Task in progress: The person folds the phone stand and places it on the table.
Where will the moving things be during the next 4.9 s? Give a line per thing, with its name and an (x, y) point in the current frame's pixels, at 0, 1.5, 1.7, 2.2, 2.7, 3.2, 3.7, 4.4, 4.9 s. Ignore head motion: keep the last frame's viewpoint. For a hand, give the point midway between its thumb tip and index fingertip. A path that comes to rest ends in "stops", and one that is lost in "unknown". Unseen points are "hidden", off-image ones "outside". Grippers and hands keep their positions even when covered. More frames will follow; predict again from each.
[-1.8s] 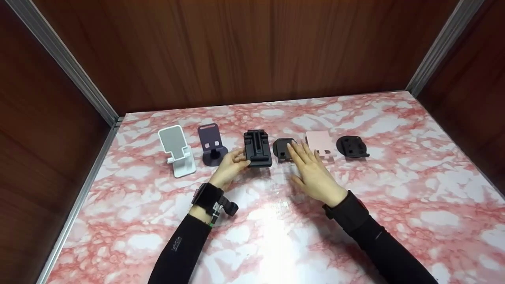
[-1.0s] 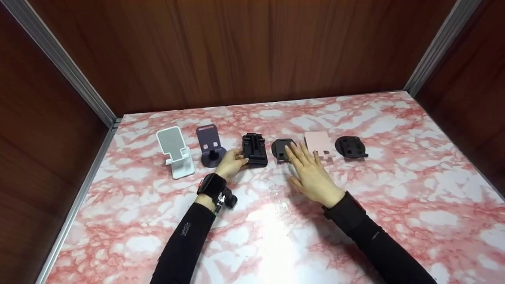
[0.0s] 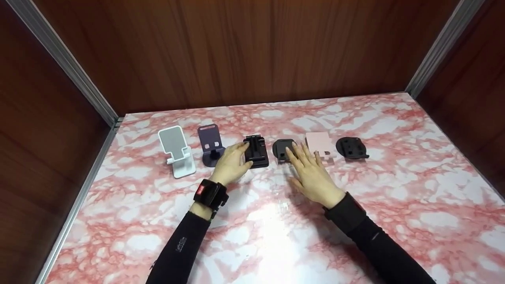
purple phone stand with round base: (211, 145) (214, 146) (215, 146) (224, 143) (248, 144) (265, 155) (269, 162) stops
left hand: (254, 149) (207, 133) (211, 137) (220, 134) (244, 135) (262, 144) (266, 152) stops

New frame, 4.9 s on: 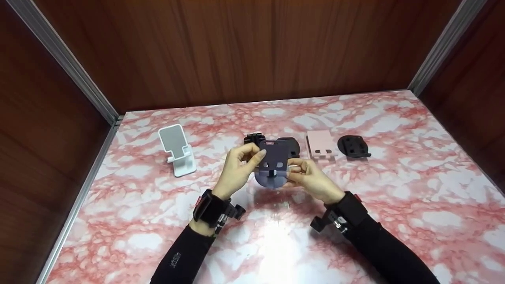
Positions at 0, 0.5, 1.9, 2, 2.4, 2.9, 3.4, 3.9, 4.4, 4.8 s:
left hand: (268, 154) (270, 154) (274, 157) (274, 158) (275, 158) (275, 161) (275, 164) (274, 163) (276, 158) (279, 160)
right hand: (286, 168) (290, 163) (299, 152) (299, 151) (300, 149) (300, 149) (300, 150) (299, 151) (297, 150) (291, 158)

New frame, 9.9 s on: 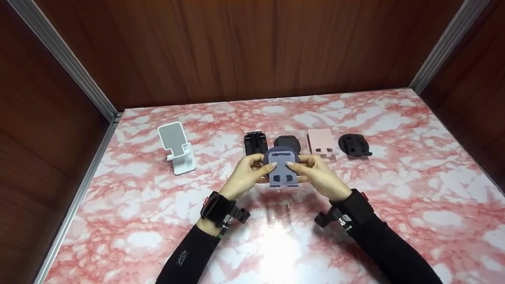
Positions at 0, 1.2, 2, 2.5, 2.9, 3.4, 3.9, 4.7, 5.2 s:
purple phone stand with round base: (282, 167) (280, 167) (280, 166) (257, 150) (237, 143) (231, 150) (229, 152) stops
left hand: (280, 162) (278, 164) (276, 162) (252, 146) (233, 139) (228, 145) (224, 146) (222, 141) (225, 133)

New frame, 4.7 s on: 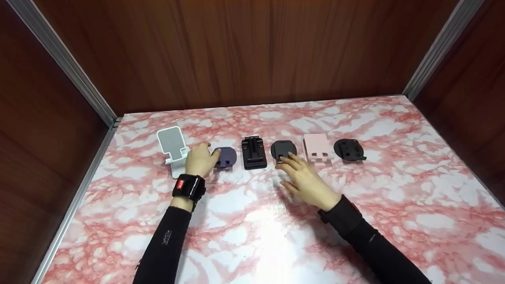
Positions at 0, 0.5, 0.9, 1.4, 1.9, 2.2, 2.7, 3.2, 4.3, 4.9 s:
white folding phone stand: (174, 151) (174, 151) (174, 151) (174, 151) (177, 152) (177, 153) (188, 146) (231, 154) (264, 164) (264, 166)
left hand: (219, 145) (223, 137) (212, 133) (179, 131) (171, 139) (173, 140) (184, 133) (229, 137) (264, 149) (264, 150)
right hand: (282, 172) (281, 169) (281, 169) (282, 168) (282, 169) (282, 169) (281, 171) (276, 176) (273, 181) (272, 182)

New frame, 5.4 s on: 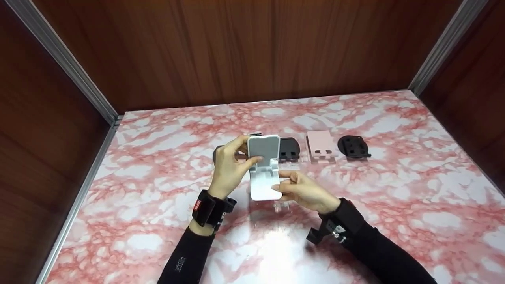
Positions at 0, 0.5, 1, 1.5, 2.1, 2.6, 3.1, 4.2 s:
white folding phone stand: (264, 167) (265, 169) (271, 167) (276, 163) (277, 157) (278, 154) (279, 152) (279, 150)
left hand: (265, 145) (265, 147) (270, 151) (273, 154) (268, 150) (268, 150) (269, 150) (271, 152)
right hand: (273, 181) (275, 179) (283, 161) (286, 159) (289, 155) stops

